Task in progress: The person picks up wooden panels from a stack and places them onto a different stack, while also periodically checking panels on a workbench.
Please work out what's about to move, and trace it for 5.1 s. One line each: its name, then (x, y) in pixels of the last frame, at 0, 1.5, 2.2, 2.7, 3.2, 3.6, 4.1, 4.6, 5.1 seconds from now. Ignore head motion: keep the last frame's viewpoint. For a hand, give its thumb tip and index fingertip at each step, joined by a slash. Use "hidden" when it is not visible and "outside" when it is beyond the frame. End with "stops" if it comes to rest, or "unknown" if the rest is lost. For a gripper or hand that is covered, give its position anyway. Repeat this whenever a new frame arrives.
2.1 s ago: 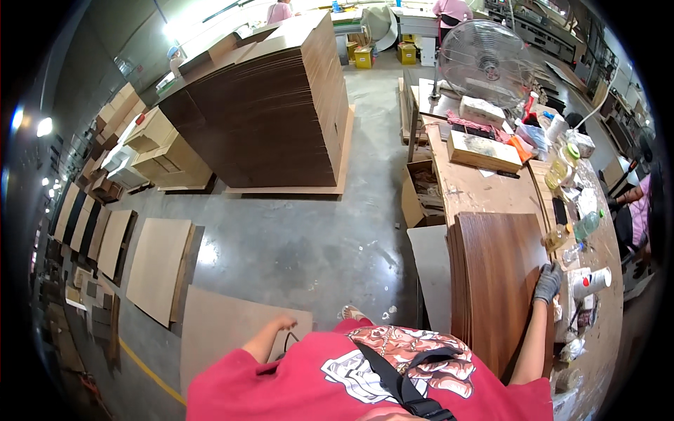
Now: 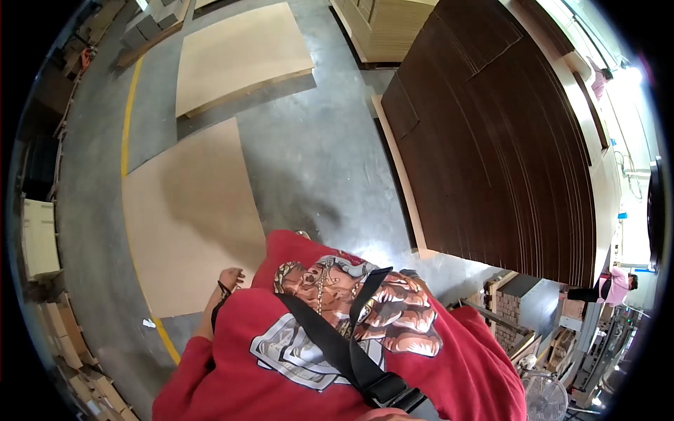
left hand: (238, 268)/(242, 270) (255, 111)/(258, 116) (279, 128)/(280, 133) (377, 257)/(396, 285) (300, 207)/(280, 236) (310, 285)/(286, 300) (381, 325)/(370, 329) (460, 411)/(436, 407) (488, 314)/(476, 303)
right hand: (396, 271)/(394, 276) (382, 163)/(380, 168) (403, 195)/(401, 197) (338, 311)/(333, 310) (309, 297)/(309, 293) (254, 231)/(256, 228) (286, 231)/(289, 227) (297, 266)/(300, 261) (318, 372)/(322, 369)

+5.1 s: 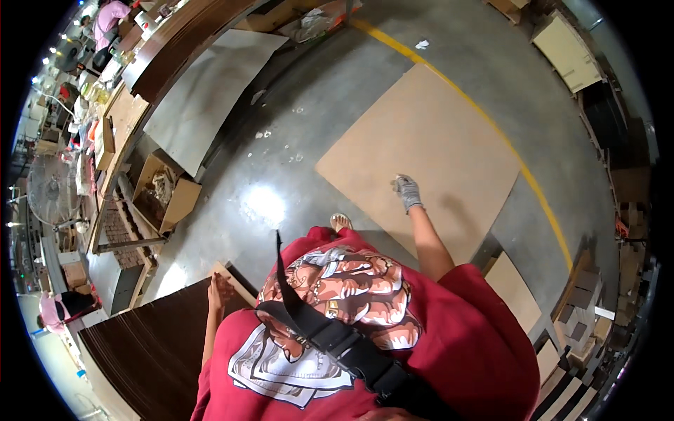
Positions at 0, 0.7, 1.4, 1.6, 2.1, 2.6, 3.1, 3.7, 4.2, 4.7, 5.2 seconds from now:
left hand: (212, 274)/(228, 279) (221, 277)/(237, 284) (228, 275)/(243, 284) (225, 270)/(238, 281) (230, 227)/(241, 237) (279, 248)/(280, 258) (259, 263)/(267, 272) (233, 275)/(237, 280) (216, 198)/(225, 204) (179, 195)/(189, 196) (155, 233)/(161, 229)
right hand: (398, 176)/(393, 179) (399, 241)/(399, 246) (398, 249)/(398, 255) (400, 251)/(397, 258) (398, 285)/(395, 285) (412, 313)/(407, 313) (422, 288)/(419, 290) (390, 224)/(388, 228) (352, 160)/(352, 165) (284, 86)/(286, 90) (223, 163)/(227, 166)

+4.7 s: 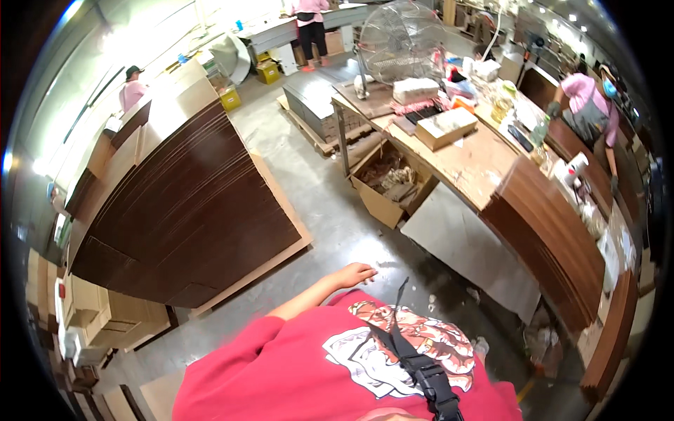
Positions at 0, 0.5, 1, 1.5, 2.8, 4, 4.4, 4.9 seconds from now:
glossy brown wood-grain panel stack: (553, 237) (553, 237) (553, 237) (549, 257) (543, 258) (558, 258) (567, 265) (549, 257)
left hand: (375, 272)/(374, 277) (339, 230)/(344, 234) (469, 211)/(472, 207) (501, 190)/(483, 188) (501, 173)/(484, 171) (565, 343)/(569, 344) (574, 342)/(576, 342) (559, 204)/(554, 196)
right hand: (477, 329)/(473, 329) (409, 282)/(406, 283) (486, 399)/(483, 399) (585, 328)/(586, 332) (582, 321)/(582, 327) (543, 387)/(539, 388) (549, 384)/(544, 384) (587, 341)/(586, 336)

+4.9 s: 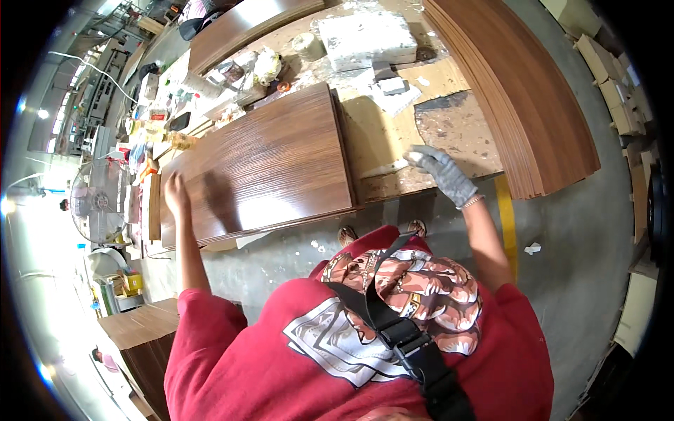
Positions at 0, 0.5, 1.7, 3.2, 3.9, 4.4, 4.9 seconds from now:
glossy brown wood-grain panel stack: (258, 168) (263, 175) (296, 165) stops
bundle of brown wood-grain panels: (521, 89) (521, 89) (521, 89) (514, 100) (528, 142) (506, 149) (514, 153)
left hand: (178, 175)/(175, 172) (161, 209)/(166, 218) (272, 102)/(279, 86) (508, 168)/(500, 169) (551, 256)/(537, 264) (399, 22)/(395, 20) (438, 30)/(431, 29)
right hand: (418, 160)/(411, 152) (346, 159)/(349, 157) (564, 146)/(549, 138) (564, 177)/(559, 183) (593, 226)/(586, 218) (581, 242)/(571, 237) (581, 238)/(570, 234)

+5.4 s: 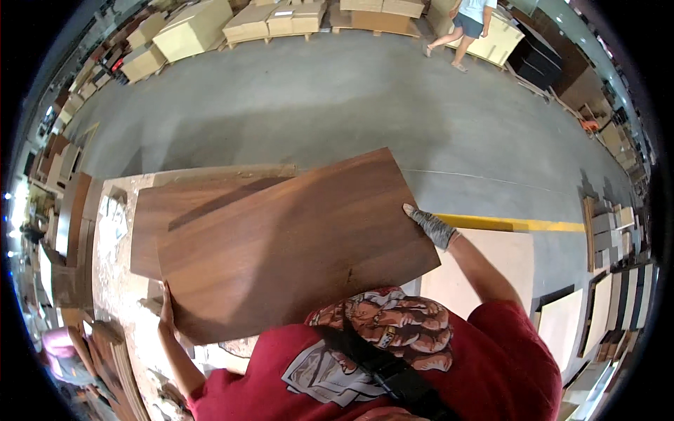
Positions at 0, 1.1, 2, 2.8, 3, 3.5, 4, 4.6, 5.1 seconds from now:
bundle of brown wood-grain panels: (295, 247) (351, 282) (426, 396) outside outside outside outside outside outside
left hand: (159, 287)/(160, 282) (174, 244)/(163, 224) unknown
right hand: (406, 207)/(398, 211) (456, 253)/(441, 251) outside outside outside outside outside outside outside

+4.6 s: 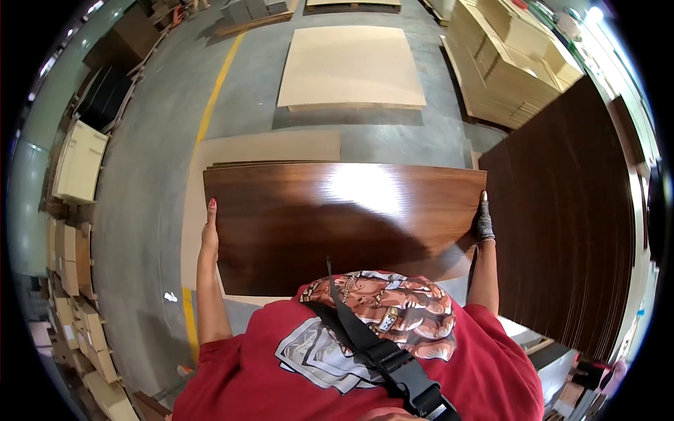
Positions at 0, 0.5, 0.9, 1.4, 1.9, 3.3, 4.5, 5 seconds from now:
bundle of brown wood-grain panels: (345, 226) (335, 240) (337, 246) (353, 248) (320, 240) (309, 236) (312, 235) (315, 242)
right hand: (482, 194)/(471, 197) (464, 186)/(453, 194) (463, 204)/(452, 216) (477, 224)/(467, 233) (427, 224)/(416, 230) (400, 215)/(396, 220) (404, 217)/(400, 224) (407, 218)/(401, 224)

